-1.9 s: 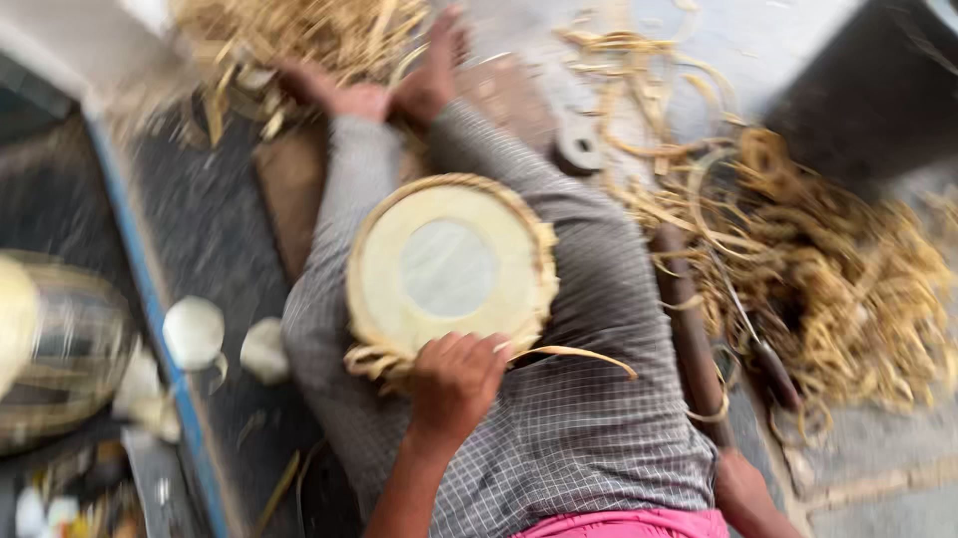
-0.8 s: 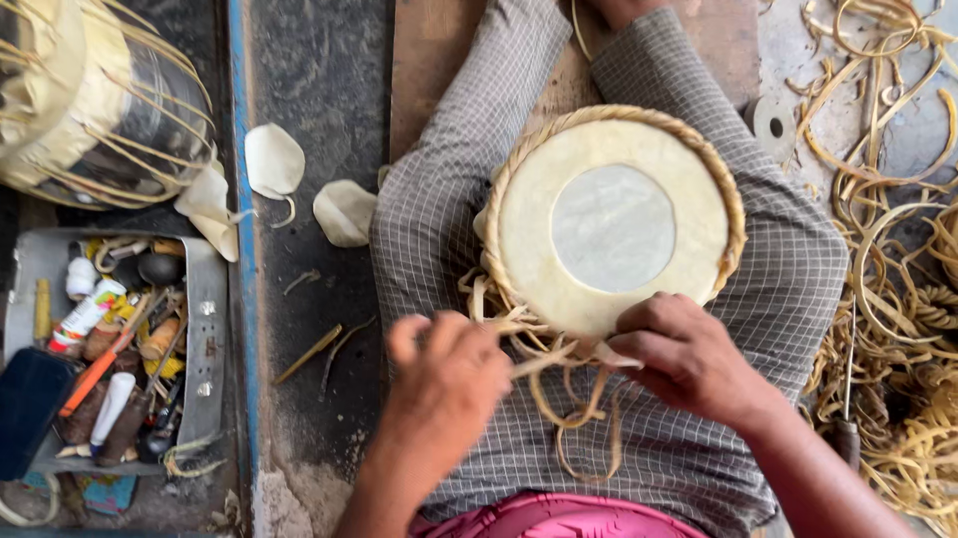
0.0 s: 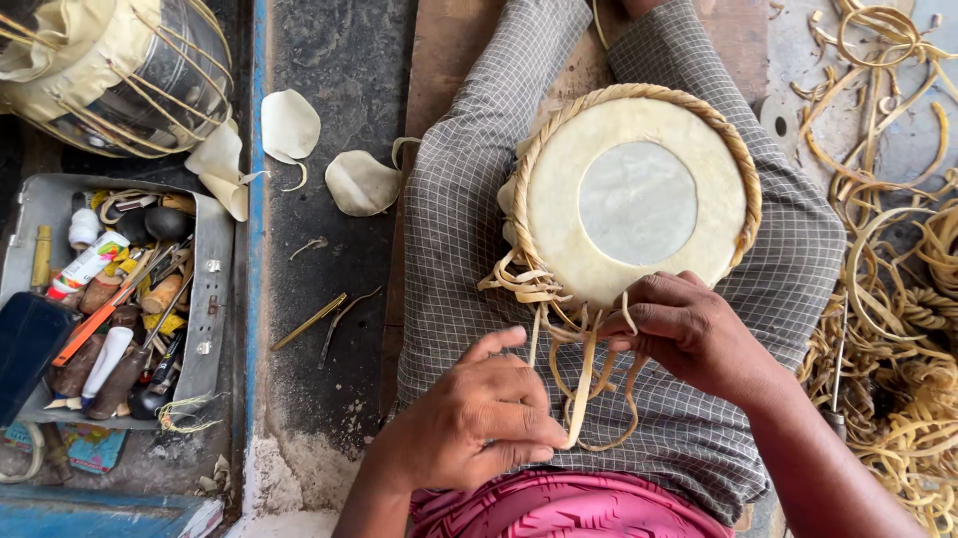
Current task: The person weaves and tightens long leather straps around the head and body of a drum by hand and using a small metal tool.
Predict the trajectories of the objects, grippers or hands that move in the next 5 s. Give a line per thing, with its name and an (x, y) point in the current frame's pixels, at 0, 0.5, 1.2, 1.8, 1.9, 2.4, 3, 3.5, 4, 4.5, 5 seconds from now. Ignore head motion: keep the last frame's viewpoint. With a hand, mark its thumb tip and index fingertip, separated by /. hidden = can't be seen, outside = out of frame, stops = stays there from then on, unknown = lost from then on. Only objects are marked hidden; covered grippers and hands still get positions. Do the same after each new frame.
drum with cream skin head: (638, 205) (632, 208) (637, 207) (632, 202) (620, 197) (640, 200) (636, 206) (627, 187) (633, 189) (628, 194) (627, 200)
leather lacing straps: (581, 374) (554, 364) (587, 372) (596, 346) (637, 337) (650, 355) (599, 361) (597, 355) (597, 343) (574, 352) (599, 367)
small dark metal tool: hidden hidden (624, 291) (657, 335) (681, 358) (810, 481) (676, 323) hidden hidden hidden hidden
left hand: (544, 454)/(551, 447) (492, 422)/(495, 412) (552, 466)/(552, 457) (585, 397)/(561, 403) (600, 349)/(579, 358) (579, 306)/(585, 289) (559, 333)/(571, 321) (583, 341)/(595, 327) (524, 323)/(526, 320) (483, 381)/(476, 384) (539, 330)/(541, 329)
right hand: (620, 349)/(606, 327) (620, 348)/(615, 329) (588, 301)/(588, 274) (638, 336)/(643, 334) (711, 386)/(716, 387) (754, 488)/(753, 463) (638, 318)/(646, 305) (633, 331)/(611, 303) (672, 313)/(660, 290) (613, 331)/(604, 315) (632, 537)/(587, 510)

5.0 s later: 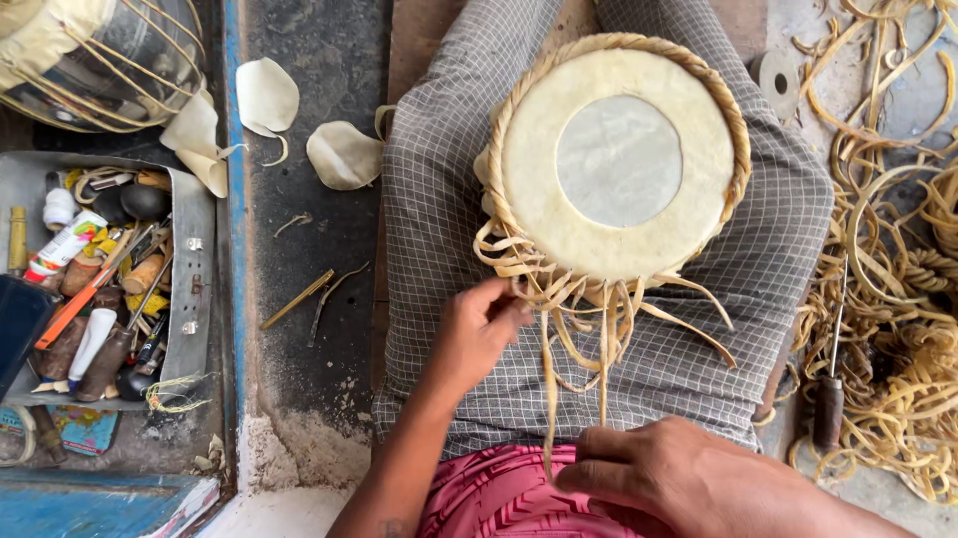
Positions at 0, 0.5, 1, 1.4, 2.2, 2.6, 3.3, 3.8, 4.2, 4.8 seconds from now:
drum with cream skin head: (618, 163) (620, 162) (620, 156) (620, 156) (614, 159) (617, 137) (551, 179) (586, 166) (592, 160) (606, 128)
leather lacing straps: (587, 336) (588, 339) (602, 335) (578, 340) (551, 311) (658, 317) (625, 353) (602, 328) (566, 332) (565, 281)
small dark metal tool: hidden hidden hidden hidden hidden (844, 469) (846, 504) (715, 383) (604, 280) (843, 264)
left hand: (527, 300)/(530, 299) (547, 298)/(549, 291) (556, 434)/(554, 430) (511, 476)/(508, 441) (435, 338)/(428, 323) (586, 275)/(582, 274) (542, 303)/(528, 292) (526, 309)/(538, 306) (556, 298)/(568, 282) (450, 282)/(448, 284)
right hand: (616, 504)/(572, 477) (597, 500)/(550, 475) (694, 399)/(684, 362) (701, 323)/(686, 316) (601, 307)/(592, 286) (791, 432)/(778, 450) (821, 505)/(819, 495) (725, 371)/(699, 352) (593, 303)/(577, 289) (762, 278)/(747, 247)

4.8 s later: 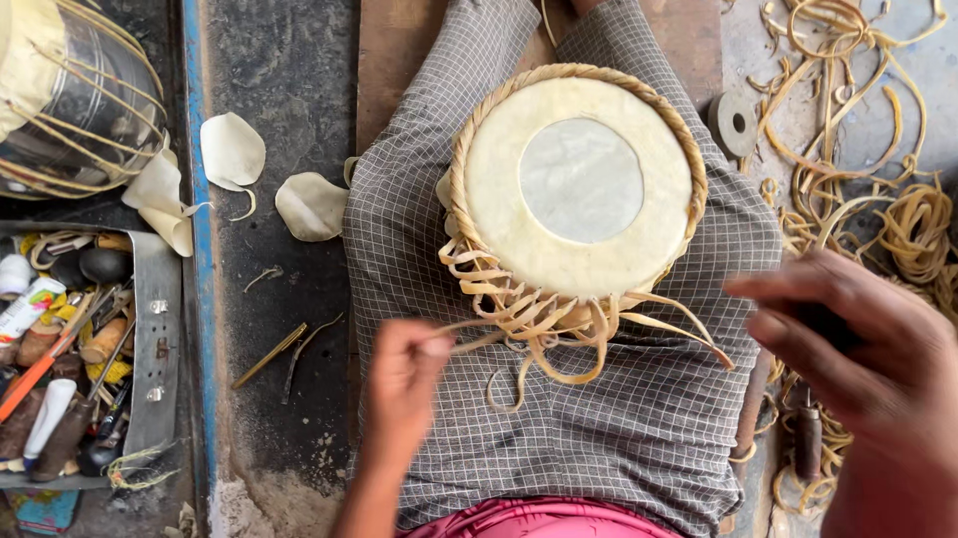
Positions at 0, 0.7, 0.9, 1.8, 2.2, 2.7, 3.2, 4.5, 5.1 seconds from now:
drum with cream skin head: (579, 184) (579, 184) (579, 184) (590, 204) (573, 210) stops
leather lacing straps: (554, 336) (582, 345) (563, 347) (596, 351) (642, 356) (573, 343) (568, 372) (565, 361) (554, 354)
small dark metal tool: (820, 321) (626, 455) (651, 416) (664, 391) (737, 440) (693, 402) (681, 385) (677, 381) (706, 371)
left hand: (439, 345)/(437, 347) (561, 394)/(560, 374) (544, 394)/(536, 375) (594, 366)/(572, 375) (595, 326)/(567, 340) (488, 359)/(482, 344) (536, 355)/(556, 356) (532, 351)/(525, 335) (534, 366)/(526, 360)
right hand: (743, 336)/(726, 304) (596, 429)/(581, 411) (651, 421)/(626, 387) (644, 340)/(627, 338) (691, 441)/(700, 403) (647, 387)/(650, 377) (644, 366)/(647, 354) (623, 367)/(634, 352) (558, 423)/(565, 410)

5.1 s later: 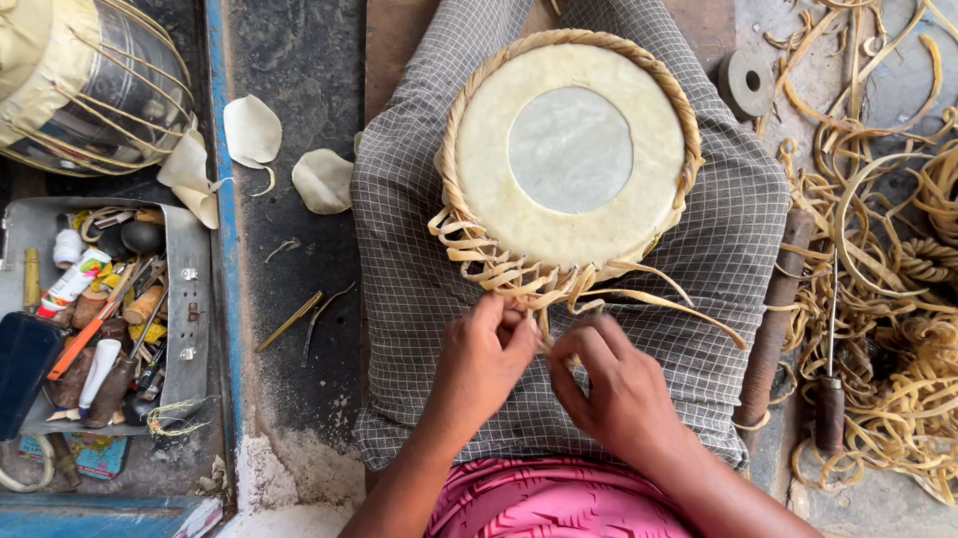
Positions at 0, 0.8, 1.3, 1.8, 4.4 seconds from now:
drum with cream skin head: (570, 152) (570, 152) (561, 155) (578, 145) (541, 214)
leather lacing straps: (551, 306) (523, 324) (572, 334) (671, 279) (593, 304)
small dark metal tool: (703, 320) (744, 307) (694, 373) hidden (677, 237)
left hand: (531, 319)/(523, 313) (438, 406)/(424, 394) (550, 369)/(536, 367) (585, 281)/(577, 261) unknown
right hand: (552, 373)/(559, 360) (724, 258)/(706, 226) (621, 275)/(613, 289) (908, 317)/(925, 290) (622, 247)/(663, 202)

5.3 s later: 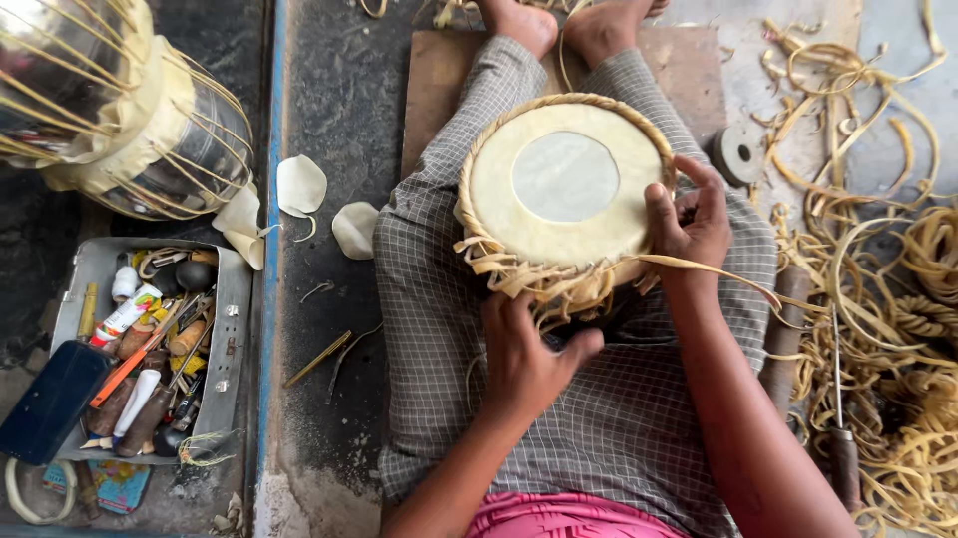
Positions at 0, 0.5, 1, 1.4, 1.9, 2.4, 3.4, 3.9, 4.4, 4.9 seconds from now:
drum with cream skin head: (566, 191) (550, 167) (550, 167) (527, 149) (533, 174) (537, 173) (552, 176) (561, 173) (543, 176) (550, 174)
leather lacing straps: (576, 291) (591, 306) (616, 310) (613, 316) (608, 246) (572, 219) (545, 202) (534, 205) (542, 209) (539, 200)
long awl with wooden handle: (840, 426) (840, 426) (840, 426) (840, 426) (840, 426) (852, 408) (688, 291) (639, 301) (598, 286) (604, 286)
left hand: (583, 326)/(528, 290) (617, 332)/(613, 336) (623, 435)/(596, 393) (610, 230)/(608, 199) (592, 164)/(578, 162) (582, 138)/(572, 129) (561, 123)/(559, 115) (556, 115)/(541, 111) (566, 147)/(550, 134) (564, 143)/(546, 139)
right hand: (656, 191)/(679, 167) (608, 448)/(599, 423) (616, 332)/(594, 328) (654, 416)/(623, 408) (771, 412)/(775, 402) (819, 446)/(824, 448) (701, 338)/(699, 286) (662, 330)/(644, 295) (622, 303)/(602, 274) (646, 54)/(664, 33)

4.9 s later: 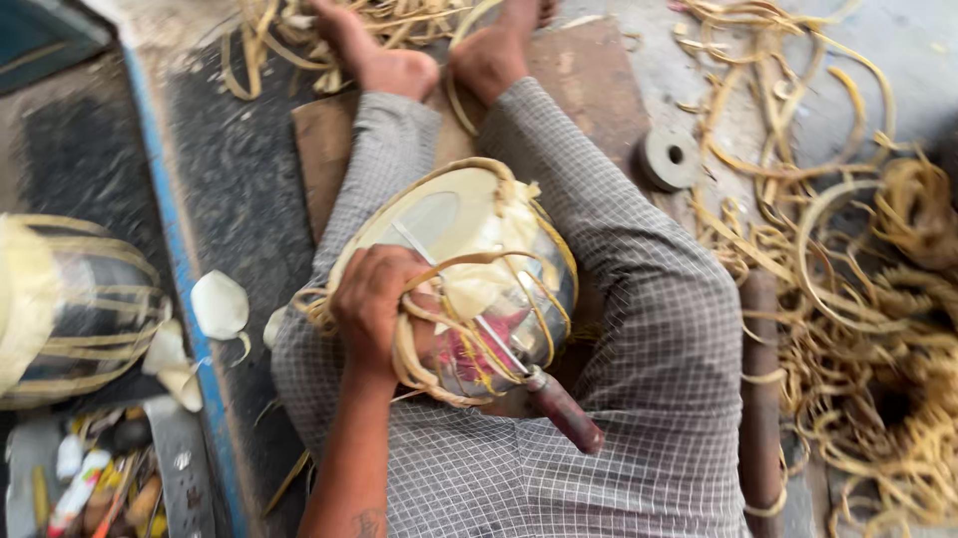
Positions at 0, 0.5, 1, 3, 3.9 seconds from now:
drum with cream skin head: (457, 276) (453, 282) (434, 300) hidden (434, 294)
leather lacing straps: (427, 336) (435, 353) (443, 376) hidden (506, 433)
left hand: (434, 279)/(420, 273) (445, 279)/(427, 275) (449, 305)/(441, 294) unknown
right hand: (554, 106)/(571, 78) (632, 144)/(667, 119) (490, 307)/(493, 236) (579, 492)/(555, 501) (614, 453)/(614, 426)

